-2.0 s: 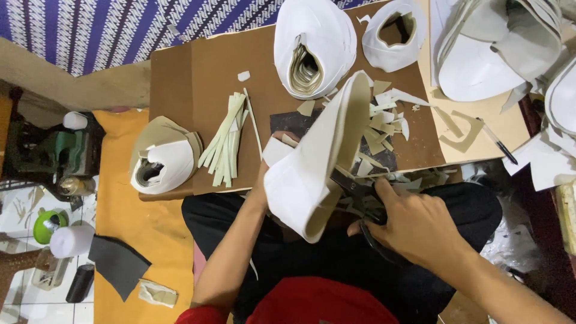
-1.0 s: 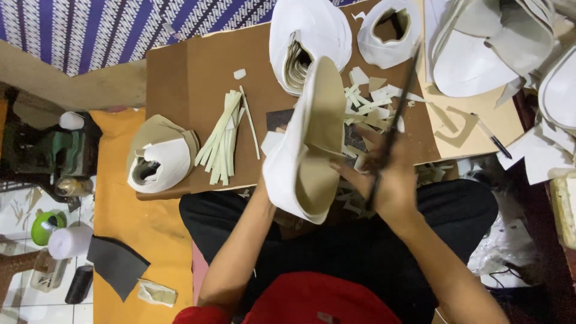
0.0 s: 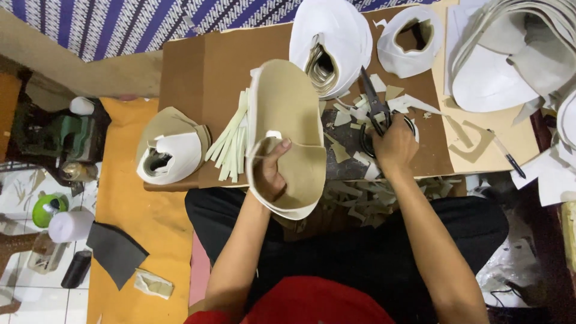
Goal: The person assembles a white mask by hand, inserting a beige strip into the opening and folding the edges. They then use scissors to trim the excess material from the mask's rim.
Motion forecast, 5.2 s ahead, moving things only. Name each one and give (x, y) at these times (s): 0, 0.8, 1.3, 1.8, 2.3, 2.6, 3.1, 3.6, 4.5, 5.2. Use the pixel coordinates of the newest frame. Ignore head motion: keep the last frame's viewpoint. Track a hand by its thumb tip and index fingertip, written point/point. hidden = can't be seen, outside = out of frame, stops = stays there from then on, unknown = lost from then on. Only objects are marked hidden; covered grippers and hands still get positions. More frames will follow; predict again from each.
white mask piece with beige lining: (286, 140) (302, 148) (307, 160) (304, 214) (317, 162) (327, 143) (300, 183) (272, 167) (281, 168) (298, 176)
large black scissors: (379, 112) (372, 124) (372, 124) (372, 124) (372, 124) (372, 124) (375, 115) (374, 138) (335, 200) (338, 193)
left hand: (288, 127)/(288, 127) (293, 146)/(308, 158) (280, 151)/(282, 140) (258, 155)/(280, 150) (242, 160)/(292, 140) (323, 202)/(317, 175) (282, 167)/(293, 151) (264, 157)/(264, 136) (271, 162)/(274, 141) (289, 162)/(291, 145)
right hand: (371, 133)/(390, 126) (316, 158)/(325, 152) (324, 173)/(330, 183) (372, 175)/(385, 133) (351, 167)/(366, 146) (356, 185)/(362, 164) (363, 142)/(379, 135) (366, 167)/(380, 157) (326, 228)/(342, 207) (320, 212)/(342, 204)

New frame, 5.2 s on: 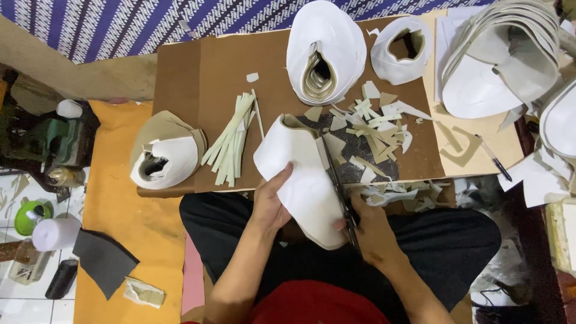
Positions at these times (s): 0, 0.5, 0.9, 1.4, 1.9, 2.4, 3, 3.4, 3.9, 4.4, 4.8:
white mask piece with beige lining: (300, 180) (285, 164) (317, 201) (302, 180) (283, 157) (296, 169) (289, 159) (276, 142) (336, 133) (290, 172) (286, 167)
large black scissors: (342, 196) (413, 155) (382, 152) (397, 170) (359, 224) (351, 218) (380, 162) (379, 136) (391, 153) (379, 137) (380, 137)
left hand: (291, 166)/(293, 149) (284, 189)/(285, 169) (291, 215)/(294, 180) (304, 205)/(304, 175) (289, 196)/(292, 166) (301, 207)/(307, 178) (268, 149)/(291, 142) (272, 155)/(275, 139) (316, 200)/(329, 220) (278, 166)/(280, 142) (283, 168)/(280, 137)
right hand: (323, 215)/(343, 207) (384, 172)/(390, 178) (339, 175)/(357, 170) (338, 186)/(361, 184) (350, 253)/(365, 239) (339, 247)/(351, 227) (371, 178)/(387, 172) (370, 155)/(395, 146) (331, 153)/(354, 126) (377, 158)/(394, 150) (375, 166)/(391, 163)

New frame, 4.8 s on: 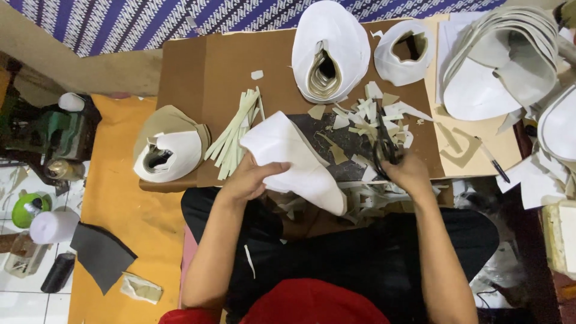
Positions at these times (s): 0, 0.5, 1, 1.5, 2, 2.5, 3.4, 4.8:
white mask piece with beige lining: (291, 162) (291, 162) (300, 170) (310, 180) (300, 174) (320, 179) (309, 143) (327, 114)
large black scissors: (382, 137) (346, 214) (346, 217) (352, 213) (379, 195) (403, 159) (376, 140) (376, 140)
left hand: (287, 163)/(285, 133) (290, 171)/(288, 133) (303, 178)/(304, 147) (316, 194)/(323, 169) (303, 193)/(306, 171) (308, 213)/(307, 205) (330, 199)/(315, 203) (299, 113)/(294, 101)
right hand: (377, 165)/(392, 162) (352, 244)/(341, 230) (337, 246)/(332, 217) (347, 234)/(342, 211) (383, 202)/(367, 222) (331, 189)/(359, 185) (376, 145)/(341, 161) (364, 112)/(362, 99)

